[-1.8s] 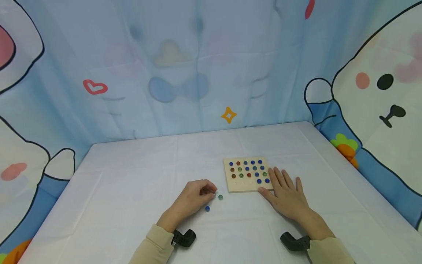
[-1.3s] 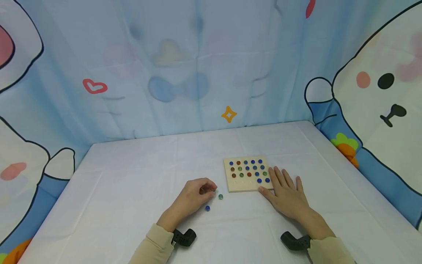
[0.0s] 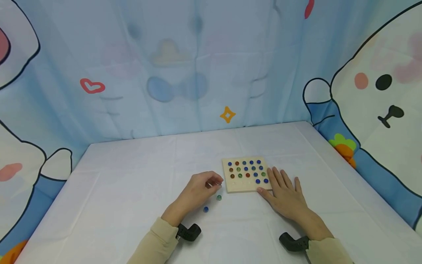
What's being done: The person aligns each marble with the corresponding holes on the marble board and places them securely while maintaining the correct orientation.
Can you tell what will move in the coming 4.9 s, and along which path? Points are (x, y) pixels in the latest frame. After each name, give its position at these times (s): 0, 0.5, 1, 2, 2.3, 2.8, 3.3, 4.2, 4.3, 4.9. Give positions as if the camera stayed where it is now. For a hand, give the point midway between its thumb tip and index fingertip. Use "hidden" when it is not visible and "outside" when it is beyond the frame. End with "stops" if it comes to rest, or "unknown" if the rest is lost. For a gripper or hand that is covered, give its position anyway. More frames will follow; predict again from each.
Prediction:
blue glass marble: (220, 184) (226, 181) (233, 178) hidden hidden (251, 181) stops
left hand: (232, 182) (239, 179) (244, 176) (259, 175) (261, 176) (262, 178) (261, 179) (250, 177) (248, 177) (236, 178)

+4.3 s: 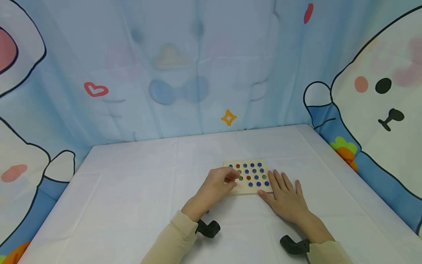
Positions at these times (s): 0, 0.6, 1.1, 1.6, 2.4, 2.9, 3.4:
green glass marble: (220, 200) (220, 200) (220, 200) (220, 200) (221, 199) (221, 198) (224, 190)
left hand: (249, 179) (237, 180) (232, 188) (233, 194) (234, 196) (234, 195) (237, 189)

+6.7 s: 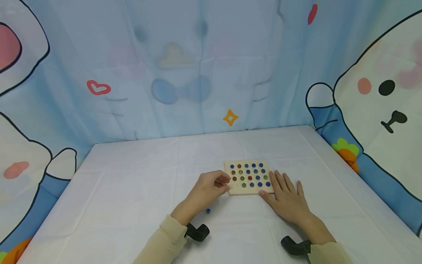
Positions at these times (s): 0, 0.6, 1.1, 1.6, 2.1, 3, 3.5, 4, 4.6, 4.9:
blue glass marble: (208, 211) (208, 211) (208, 211) (208, 210) (209, 208) (211, 205) (216, 194) (226, 183) hidden hidden
left hand: (241, 183) (227, 188) (222, 195) (223, 203) (223, 206) (224, 203) (229, 192) (238, 182) (248, 180) (249, 182)

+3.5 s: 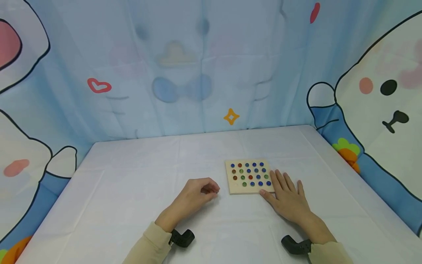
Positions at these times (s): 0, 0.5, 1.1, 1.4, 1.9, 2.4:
blue glass marble: (216, 193) (226, 182) hidden hidden hidden (236, 185)
left hand: (229, 191) (239, 181) (248, 180) stops

